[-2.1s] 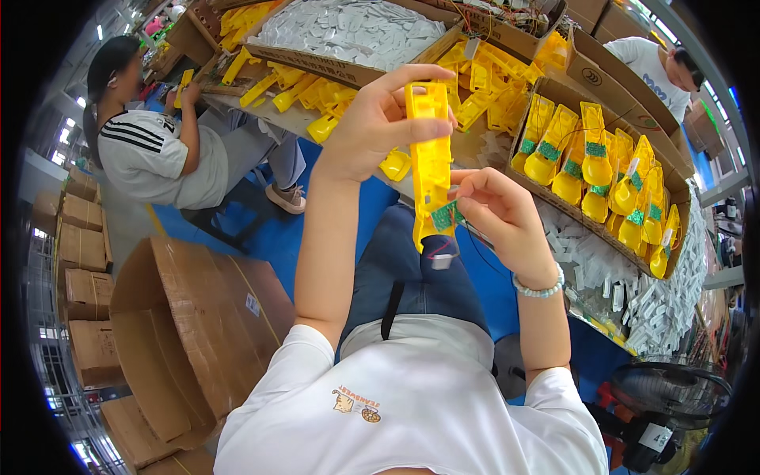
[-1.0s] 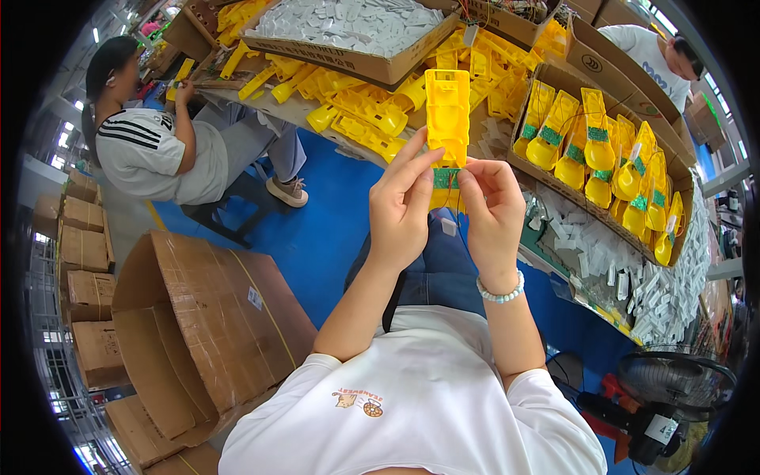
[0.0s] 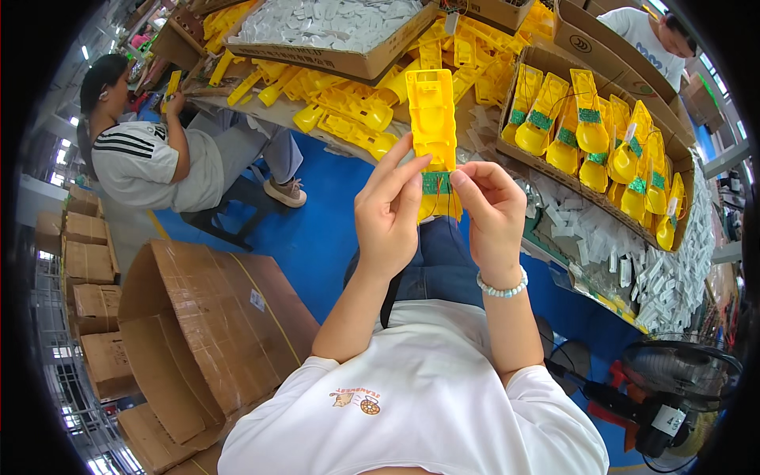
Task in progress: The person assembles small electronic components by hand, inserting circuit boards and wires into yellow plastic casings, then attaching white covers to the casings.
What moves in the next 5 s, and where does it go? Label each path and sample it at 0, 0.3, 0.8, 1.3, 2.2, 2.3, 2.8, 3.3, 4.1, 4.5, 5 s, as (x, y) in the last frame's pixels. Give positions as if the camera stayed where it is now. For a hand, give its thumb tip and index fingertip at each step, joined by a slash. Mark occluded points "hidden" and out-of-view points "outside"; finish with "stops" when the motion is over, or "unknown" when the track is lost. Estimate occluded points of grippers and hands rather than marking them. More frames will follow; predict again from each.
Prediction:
yellow plastic casing: (435, 145) (434, 149) (432, 152) (435, 155) (432, 152) (429, 144) (431, 136) (446, 202) (397, 179) (310, 175) (302, 132)
green circuit board with wires: (436, 183) (438, 189) (435, 194) (438, 195) (435, 185) (435, 174) (429, 174) (427, 245) (400, 211) (331, 195) (326, 148)
left hand: (415, 176)/(427, 157) (418, 182)/(429, 164) (414, 186)/(426, 169) (419, 187)/(430, 170) (415, 141)/(434, 118) (409, 130)/(433, 108) (428, 137)/(422, 105) (421, 180)/(460, 188) (394, 192)/(388, 163) (295, 170)/(318, 152) (275, 120)/(304, 100)
right hand: (456, 177)/(456, 172) (460, 182)/(457, 177) (457, 188)/(455, 182) (459, 187)/(459, 182) (462, 177)/(460, 166) (457, 187)/(452, 170) (505, 159)/(509, 146) (467, 152)/(463, 133) (394, 174)/(386, 155) (354, 28)/(349, 20) (383, 85)/(369, 66)

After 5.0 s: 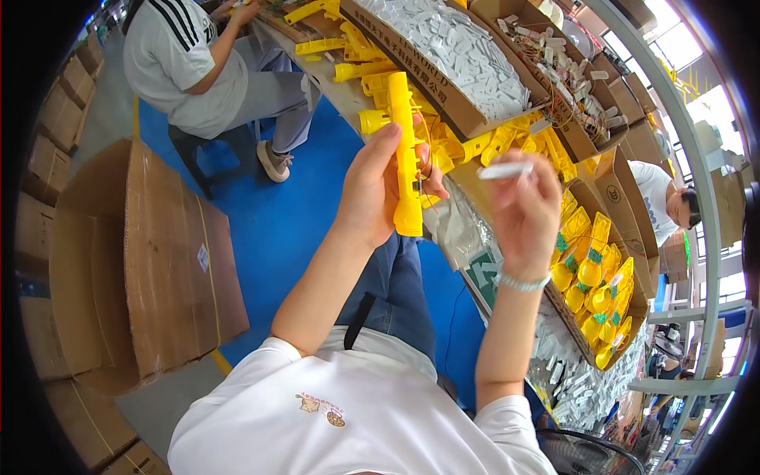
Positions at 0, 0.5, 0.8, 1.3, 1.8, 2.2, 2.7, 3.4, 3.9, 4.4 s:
yellow plastic casing: (404, 154) (441, 196) (453, 206) (463, 219) (455, 253) (577, 317) hidden hidden hidden hidden
white oval plastic cover: (505, 171) (467, 234) (472, 240) (465, 243) (453, 279) (568, 330) hidden hidden hidden hidden
green circuit board with wires: hidden hidden hidden hidden hidden hidden hidden hidden (616, 133) (531, 189)
left hand: (391, 126)/(420, 124) (442, 165)/(459, 160) (458, 174)/(471, 175) (473, 196)/(478, 194) (459, 243)/(466, 230) (448, 278)/(457, 270) (393, 282)/(400, 276) (343, 256)/(348, 248) (413, 252)/(420, 246) (520, 205)/(526, 182)
right hand: (512, 177)/(511, 153) (475, 238)/(484, 216) (481, 240)/(488, 221) (473, 239)/(477, 229) (457, 275)/(464, 269) (563, 325)/(576, 325) (655, 264)/(659, 261) (602, 84)/(607, 77) (647, 98)/(649, 96) (592, 218)/(596, 211)

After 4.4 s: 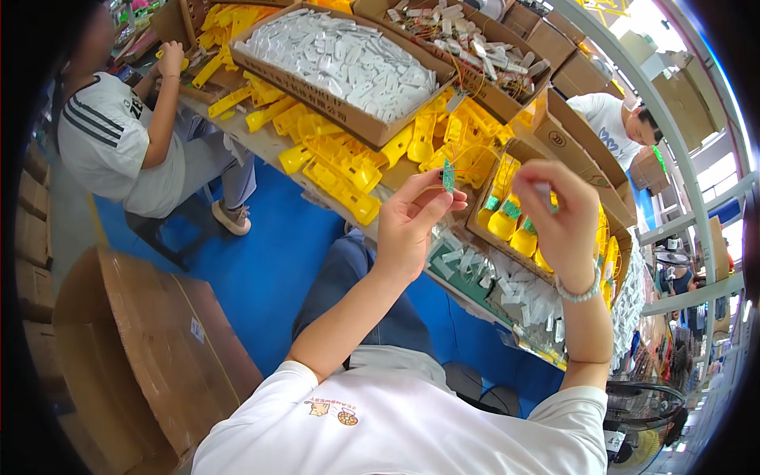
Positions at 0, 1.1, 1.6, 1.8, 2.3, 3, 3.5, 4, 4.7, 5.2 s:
yellow plastic casing: (423, 133) (423, 114) (448, 173) (462, 195) (465, 209) (473, 211) (472, 213) (471, 221) (443, 195) (446, 249)
green circuit board with wires: (449, 177) (478, 264) (483, 248) (469, 234) (460, 245) (462, 249) (460, 250) (459, 257) (436, 226) (430, 284)
left hand: (445, 196)/(447, 169) (428, 142)/(420, 114) (453, 207)/(433, 165) (463, 241)/(452, 191) (448, 229)/(451, 189) (450, 237)/(453, 196) (443, 237)/(448, 198) (443, 243)/(447, 205) (436, 204)/(438, 163) (429, 254)/(440, 215)
right hand: (523, 184)/(524, 175) (493, 266)/(491, 256) (498, 251)/(496, 242) (487, 235)/(483, 230) (480, 243)/(472, 237) (477, 248)/(475, 241) (477, 251)/(481, 238) (476, 258)/(481, 244) (496, 243)/(504, 238) (493, 212)/(494, 195)

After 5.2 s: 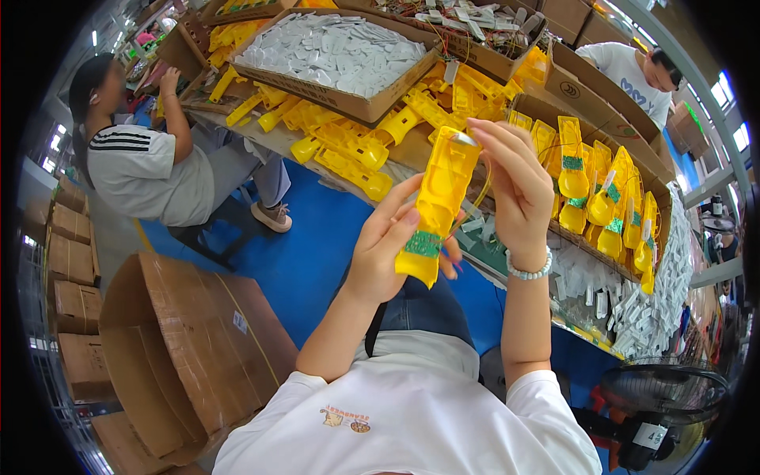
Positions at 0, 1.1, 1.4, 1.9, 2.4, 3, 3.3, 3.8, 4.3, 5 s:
yellow plastic casing: (437, 204) (374, 202) (322, 205) (291, 166) (340, 173) (390, 182) (392, 188) (401, 204) (549, 149) (513, 177)
green circuit board with wires: (423, 243) (374, 241) (329, 232) (307, 184) (357, 202) hidden hidden hidden hidden (506, 190)
white oval plastic cover: hidden hidden hidden (375, 49) (384, 194) (399, 206) (399, 212) (411, 227) hidden hidden
left hand: (417, 210)/(431, 171) (350, 221)/(356, 185) (299, 215)/(311, 184) (273, 167)/(289, 142) (315, 163)/(338, 155) (377, 168)/(390, 154) (382, 177)/(395, 161) (389, 193)/(408, 184) (422, 217)/(431, 205) (378, 259)/(384, 250)
right hand: (484, 160)/(477, 138) (370, 174)/(361, 148) (392, 51)/(389, 42) (377, 48)/(376, 46) (384, 209)/(383, 182) (404, 208)/(403, 195) (405, 210)/(402, 205) (418, 223)/(422, 220) (542, 150)/(549, 151) outside

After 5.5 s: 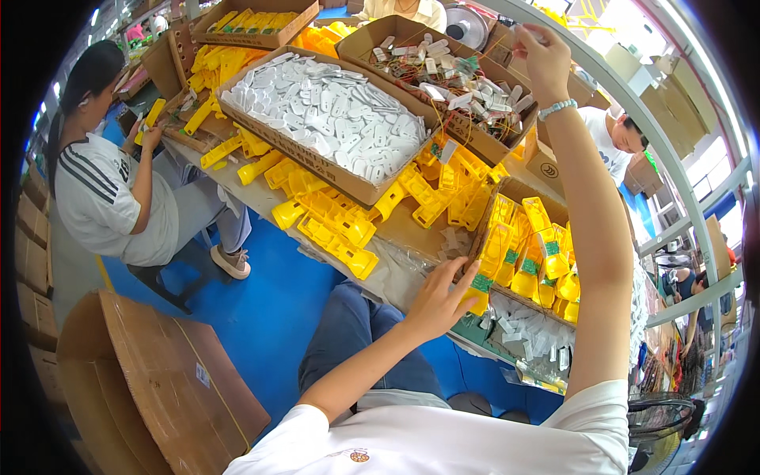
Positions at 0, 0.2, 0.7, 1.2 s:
yellow plastic casing: (488, 267) (486, 256) (502, 244) (502, 244)
green circuit board with wires: (482, 283) (480, 265) (492, 222) (492, 222)
green circuit board with wires: (468, 65) (466, 60) (497, 99) (455, 269)
left hand: (472, 296)/(478, 266) (469, 278)/(477, 254) (483, 224)/(473, 196) (447, 261)/(449, 249)
right hand: (512, 30)/(513, 28) (522, 19)/(523, 17) (569, 43)/(562, 34) (499, 282)/(500, 261)

